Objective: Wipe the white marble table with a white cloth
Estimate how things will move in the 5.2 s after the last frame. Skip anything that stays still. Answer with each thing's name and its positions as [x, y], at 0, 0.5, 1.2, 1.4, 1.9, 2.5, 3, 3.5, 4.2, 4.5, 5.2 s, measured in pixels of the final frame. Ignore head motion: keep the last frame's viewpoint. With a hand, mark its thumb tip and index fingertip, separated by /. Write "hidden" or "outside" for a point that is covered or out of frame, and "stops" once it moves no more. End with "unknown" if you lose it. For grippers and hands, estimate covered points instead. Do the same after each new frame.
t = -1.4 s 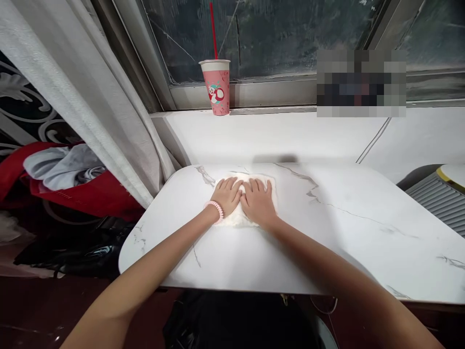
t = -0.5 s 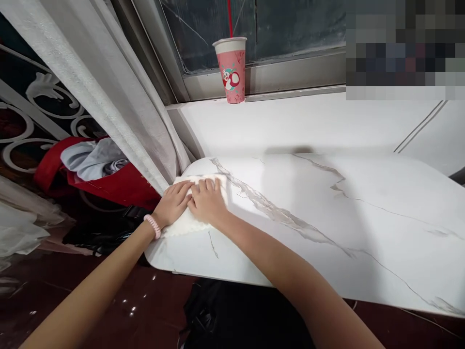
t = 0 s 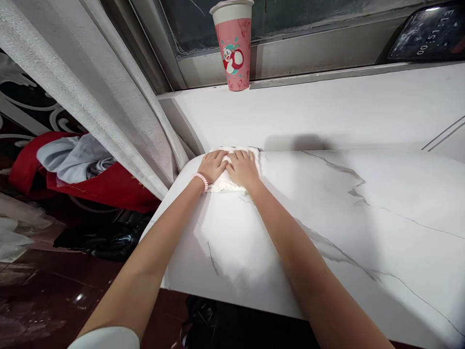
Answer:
white cloth: [230, 170] [246, 234] [284, 175] [287, 168] [316, 191] [406, 261] [367, 174] [461, 187] [232, 177] [199, 200] outside
left hand: [225, 160]/[228, 155] [240, 218]/[240, 200] [282, 164]/[282, 158] [286, 156]/[286, 151] [313, 177]/[308, 167] [399, 237]/[379, 210] [369, 162]/[360, 157] outside/[450, 168] [231, 168]/[235, 161] [196, 190]/[199, 181] outside
right hand: [229, 163]/[228, 157] [247, 224]/[241, 206] [288, 166]/[281, 159] [293, 159]/[286, 151] [321, 180]/[311, 169] [408, 244]/[386, 217] [375, 165]/[362, 156] outside/[454, 167] [230, 173]/[235, 162] [197, 195]/[198, 181] outside

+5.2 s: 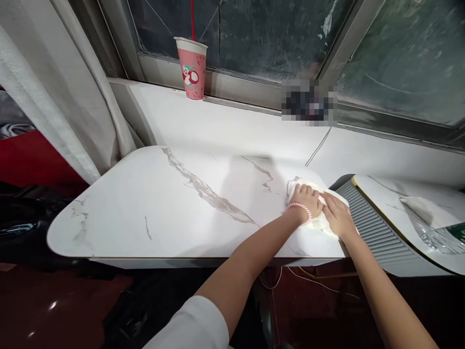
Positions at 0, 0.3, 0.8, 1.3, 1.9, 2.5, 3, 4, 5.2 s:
white cloth: [319, 207] [307, 214] [130, 205] [213, 231] [311, 223] [278, 174] [275, 197] [246, 177] [217, 238]
left hand: [319, 200]/[313, 193] [304, 205]/[304, 198] [129, 191]/[138, 182] [214, 218]/[212, 205] [310, 207]/[307, 196] [278, 163]/[276, 160] [274, 188]/[273, 180] [246, 168]/[247, 164] [218, 224]/[221, 208]
right hand: [321, 203]/[315, 194] [307, 208]/[305, 200] [134, 194]/[138, 182] [217, 223]/[214, 205] [314, 209]/[308, 200] [282, 165]/[277, 160] [278, 191]/[274, 181] [250, 171]/[248, 164] [220, 230]/[222, 209]

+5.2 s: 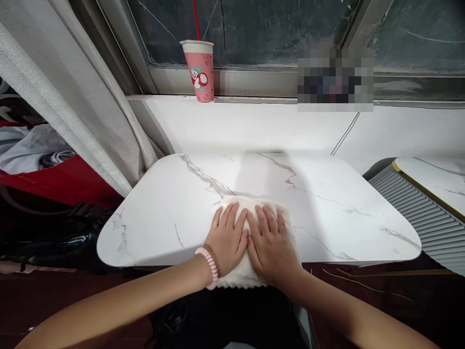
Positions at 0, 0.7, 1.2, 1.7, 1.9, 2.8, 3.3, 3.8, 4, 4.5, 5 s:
white cloth: [247, 242] [236, 174] [230, 161] [219, 178] [216, 203] [204, 181] [202, 166] [180, 182] [164, 210] [136, 242] [180, 175]
left hand: [246, 228]/[246, 210] [232, 165]/[234, 160] [227, 153]/[230, 150] [215, 169]/[217, 163] [211, 193]/[214, 183] [201, 171]/[205, 165] [199, 156]/[203, 153] [177, 173]/[182, 167] [164, 197]/[170, 188] [131, 228]/[142, 209] [179, 166]/[183, 161]
right hand: [248, 234]/[248, 211] [237, 168]/[235, 161] [232, 154]/[230, 150] [219, 171]/[219, 163] [216, 197]/[216, 184] [204, 174]/[204, 166] [202, 158]/[202, 153] [179, 175]/[182, 167] [164, 202]/[170, 186] [132, 235]/[141, 209] [181, 168]/[183, 161]

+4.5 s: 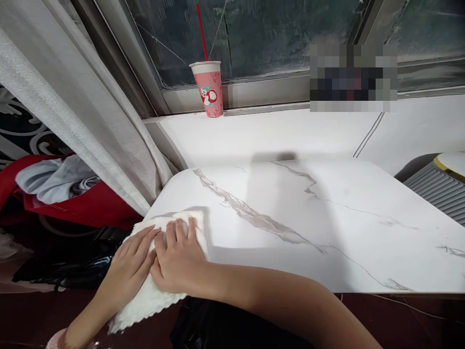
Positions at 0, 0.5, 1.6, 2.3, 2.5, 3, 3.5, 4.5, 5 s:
white cloth: [156, 267] [194, 190] [240, 259] [261, 184] [265, 178] [272, 186] [307, 241] [323, 185] [320, 172]
left hand: [151, 251]/[160, 230] [193, 182]/[197, 176] [237, 243]/[237, 222] [259, 176]/[260, 169] [263, 170]/[264, 165] [271, 177]/[271, 170] [307, 224]/[302, 208] [321, 175]/[317, 169] [320, 160]/[317, 157]
right hand: [152, 259]/[159, 231] [195, 184]/[197, 176] [242, 249]/[237, 226] [264, 177]/[259, 169] [269, 172]/[264, 164] [276, 181]/[273, 172] [314, 231]/[303, 212] [326, 178]/[317, 170] [326, 163]/[318, 157]

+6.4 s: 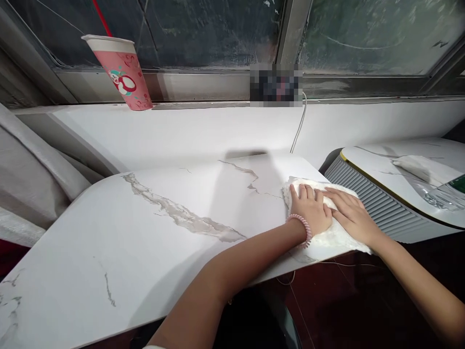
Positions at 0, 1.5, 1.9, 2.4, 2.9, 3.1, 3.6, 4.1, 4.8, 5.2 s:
white cloth: [327, 217] [301, 191] [280, 228] [239, 213] [227, 173] [228, 170] [229, 188] [202, 263] [189, 188] [183, 179]
left hand: [326, 204]/[316, 190] [299, 182]/[294, 174] [280, 216]/[276, 200] [237, 200]/[238, 189] [225, 163]/[226, 159] [224, 160]/[226, 157] [225, 178]/[226, 171] [199, 247]/[205, 225] [186, 177]/[189, 170] [178, 171]/[182, 165]
right hand: [329, 206]/[317, 193] [303, 184]/[296, 176] [283, 220]/[278, 203] [242, 204]/[238, 190] [230, 165]/[227, 160] [230, 162]/[226, 157] [231, 181]/[227, 172] [203, 255]/[204, 227] [190, 178]/[189, 172] [183, 171]/[182, 166]

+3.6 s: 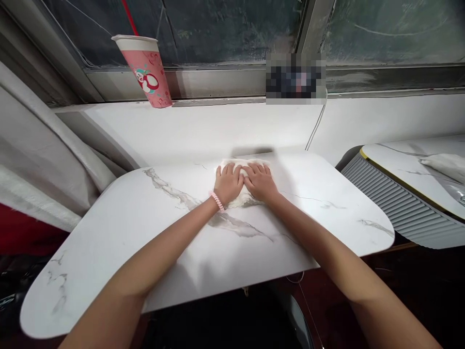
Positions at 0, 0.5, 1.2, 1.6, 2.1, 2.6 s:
white cloth: [244, 184] [222, 255] [205, 183] [198, 175] [183, 200] [143, 285]
left hand: [241, 175]/[240, 167] [218, 240]/[223, 220] [202, 173]/[205, 166] [195, 166]/[198, 161] [177, 191]/[181, 181] [139, 266]/[150, 238]
right hand: [246, 177]/[242, 169] [223, 248]/[222, 222] [207, 174]/[205, 168] [199, 167]/[198, 162] [182, 193]/[182, 184] [139, 277]/[145, 243]

